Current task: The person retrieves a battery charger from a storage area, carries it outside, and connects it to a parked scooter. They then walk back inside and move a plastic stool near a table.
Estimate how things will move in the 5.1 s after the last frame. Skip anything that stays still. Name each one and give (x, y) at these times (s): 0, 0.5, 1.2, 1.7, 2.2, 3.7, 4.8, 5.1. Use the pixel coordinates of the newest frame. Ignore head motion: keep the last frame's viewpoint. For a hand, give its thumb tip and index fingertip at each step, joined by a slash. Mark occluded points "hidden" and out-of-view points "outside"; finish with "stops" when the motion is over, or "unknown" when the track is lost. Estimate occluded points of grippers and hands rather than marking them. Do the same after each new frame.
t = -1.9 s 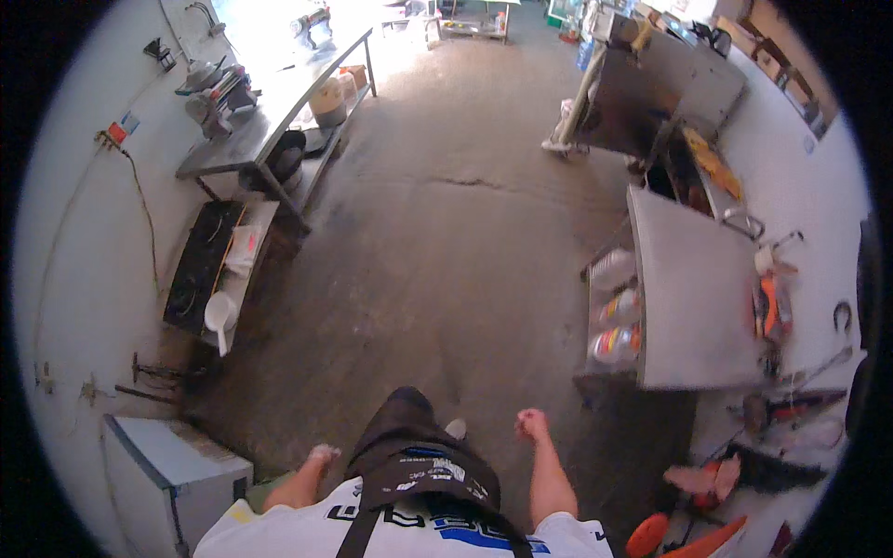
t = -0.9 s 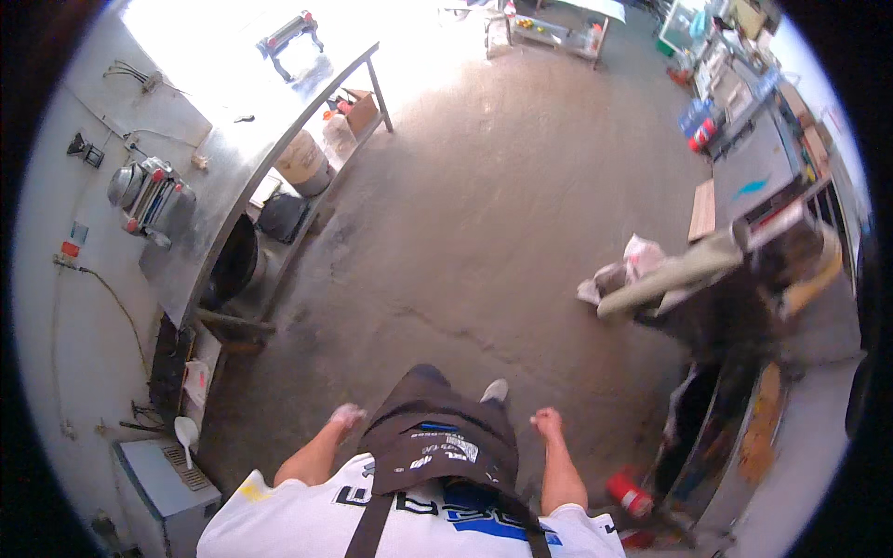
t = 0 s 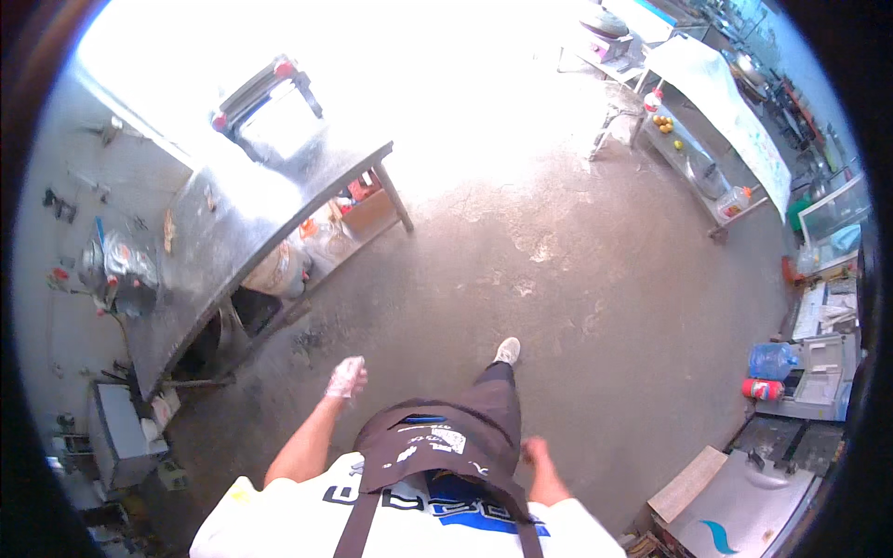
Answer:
white power strip: hidden hidden (347, 186) (347, 186) (350, 189) (377, 135) (358, 222) (348, 184)
black plug with power cord: hidden hidden hidden hidden (360, 210) (383, 139) (367, 129) (335, 142)
left hand: (353, 365)/(356, 370) (406, 265)/(411, 278) (420, 173)/(413, 191) (355, 197)/(359, 217) (358, 209)/(358, 210) (376, 146)/(387, 154) (359, 235)/(366, 237) (369, 156)/(362, 173)
right hand: (514, 447)/(519, 449) (562, 199)/(570, 207) (490, 111)/(488, 113) (430, 143)/(429, 146) (424, 135)/(425, 138) (387, 136)/(388, 135) (376, 124)/(369, 126) (349, 137)/(342, 139)

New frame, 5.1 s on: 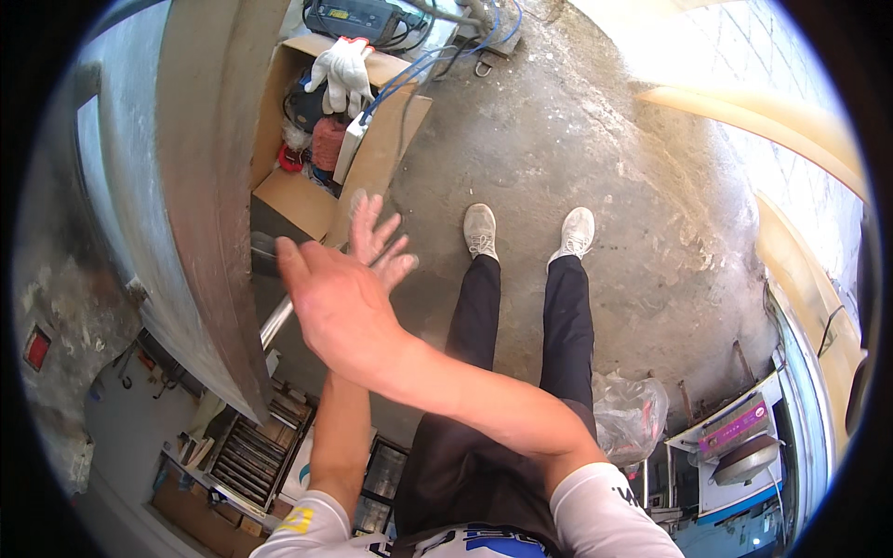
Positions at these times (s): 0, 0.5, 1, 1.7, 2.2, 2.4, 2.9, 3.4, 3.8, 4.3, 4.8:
grey-blue battery charger: (356, 18) (356, 18) (356, 18) (356, 18) (363, 16) outside (295, 8) (314, 14) (372, 13) (404, 22) (364, 21)
left hand: (381, 235)/(358, 203) (339, 213)/(356, 178) (278, 171)/(301, 160) (363, 9)/(334, 31) (324, 2)/(320, 13) outside (274, 15)/(279, 22) (295, 12)/(300, 19) (364, 6)/(347, 19) (420, 25)/(398, 38) (391, 22)/(352, 40)
right hand: (304, 291)/(294, 255) (267, 300)/(259, 264) (463, 260)/(465, 249) (529, 251)/(530, 246) (513, 205)/(513, 202) (511, 197)/(510, 196) (512, 197)/(511, 196) (512, 195)/(511, 194) stops

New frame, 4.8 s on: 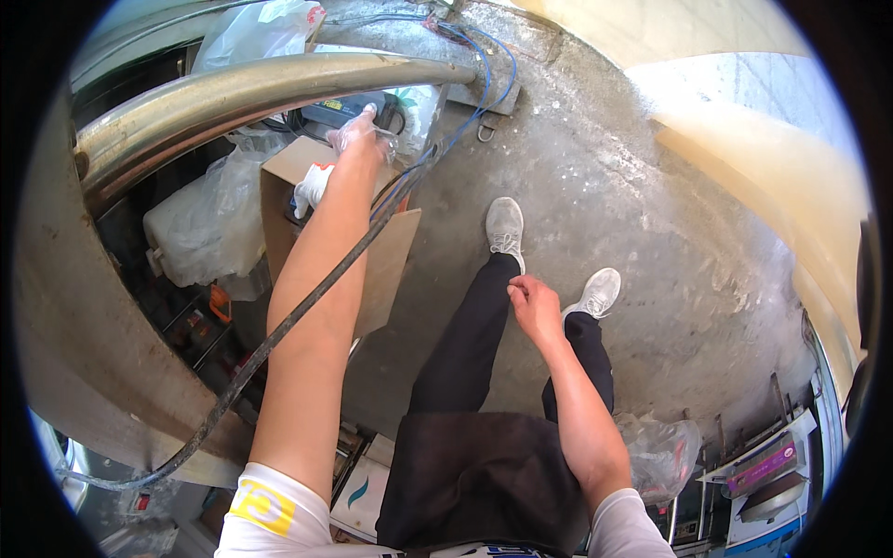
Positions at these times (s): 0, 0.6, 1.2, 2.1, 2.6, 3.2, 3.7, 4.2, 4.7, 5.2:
left hand: (377, 105)/(345, 125) (373, 187)/(371, 174) (400, 436)/(407, 457) (396, 462)/(407, 470) (408, 453)/(408, 462) (416, 452)/(412, 448) (399, 455)/(400, 446) (328, 426)/(334, 419) (304, 397)/(308, 394) (235, 374)/(238, 372)
right hand: (514, 288)/(516, 282) (536, 307)/(536, 300) (636, 391)/(641, 388) (565, 436)/(575, 434) (589, 440)/(593, 443) (585, 441)/(592, 452) (515, 422)/(521, 417) (322, 362)/(327, 360) (193, 301)/(191, 293) (192, 312)/(192, 304)

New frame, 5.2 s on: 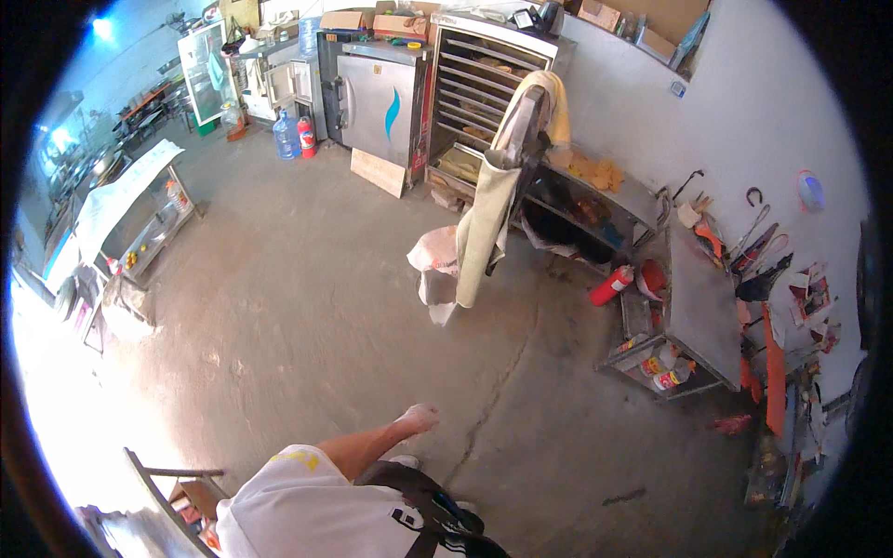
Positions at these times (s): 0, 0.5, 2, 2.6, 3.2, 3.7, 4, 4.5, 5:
left hand: (431, 425)/(432, 424) (435, 463)/(431, 463) (735, 473)/(730, 474) (766, 512)/(763, 513) (780, 525)/(777, 524) (780, 508)/(776, 505) (779, 501)/(777, 496) (800, 476)/(799, 477) (800, 472)/(799, 473)
right hand: (475, 525)/(476, 529) (559, 547)/(557, 548) (728, 557)/outside outside outside (764, 549)/(763, 550) (782, 532)/(781, 532) (779, 521)/(777, 522) (797, 504)/(795, 505)

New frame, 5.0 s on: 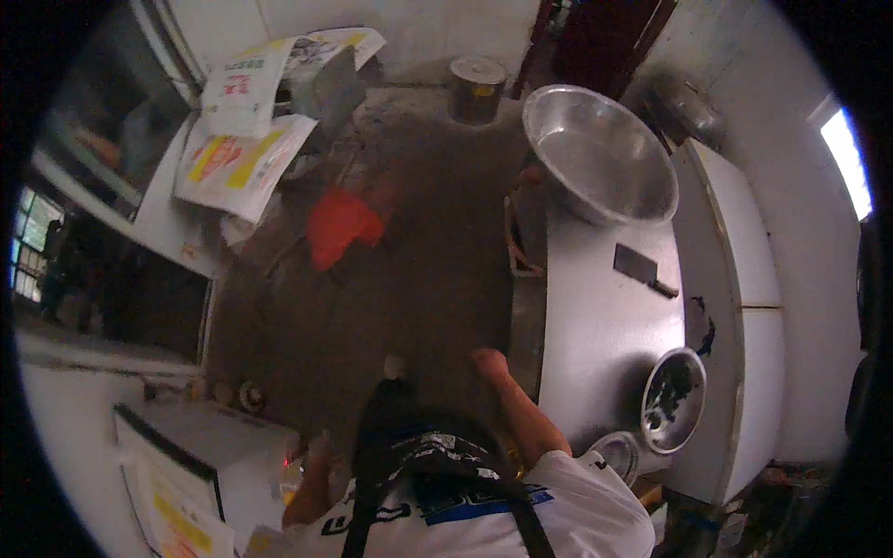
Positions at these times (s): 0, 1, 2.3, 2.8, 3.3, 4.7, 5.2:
dark red door: (607, 42) (607, 42) (632, 14) (615, 9) stops
left hand: (329, 434)/(334, 436) (395, 108)/(396, 108) (548, 42)/(544, 44) (518, 45)/(514, 48) (494, 23)/(493, 26) (481, 6)/(476, 12) outside
right hand: (469, 357)/(473, 358) (538, 171)/(536, 176) (608, 52)/(609, 50) (553, 18)/(552, 20) outside outside outside

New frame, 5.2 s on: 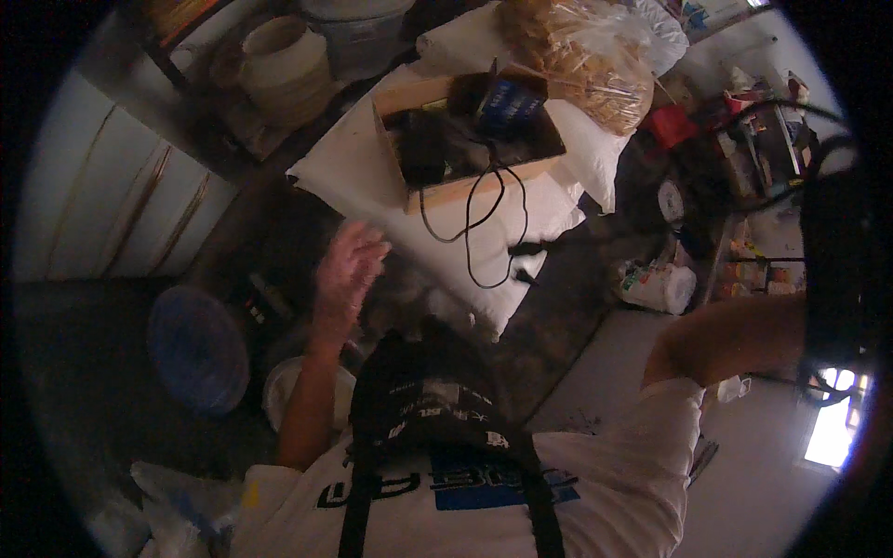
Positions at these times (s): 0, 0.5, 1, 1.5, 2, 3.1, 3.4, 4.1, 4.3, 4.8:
black battery charger with red sticker: (841, 272) (585, 311) (500, 373) (493, 461) (429, 500) outside outside outside outside outside
dark red door: (625, 519) (625, 519) (625, 519) (625, 519) (617, 551) (613, 526) outside outside outside outside
left hand: (374, 260)/(363, 220) (551, 305)/(560, 277) (498, 419)/(496, 368) (489, 490)/(504, 461) (426, 526)/(446, 500) outside outside outside outside outside

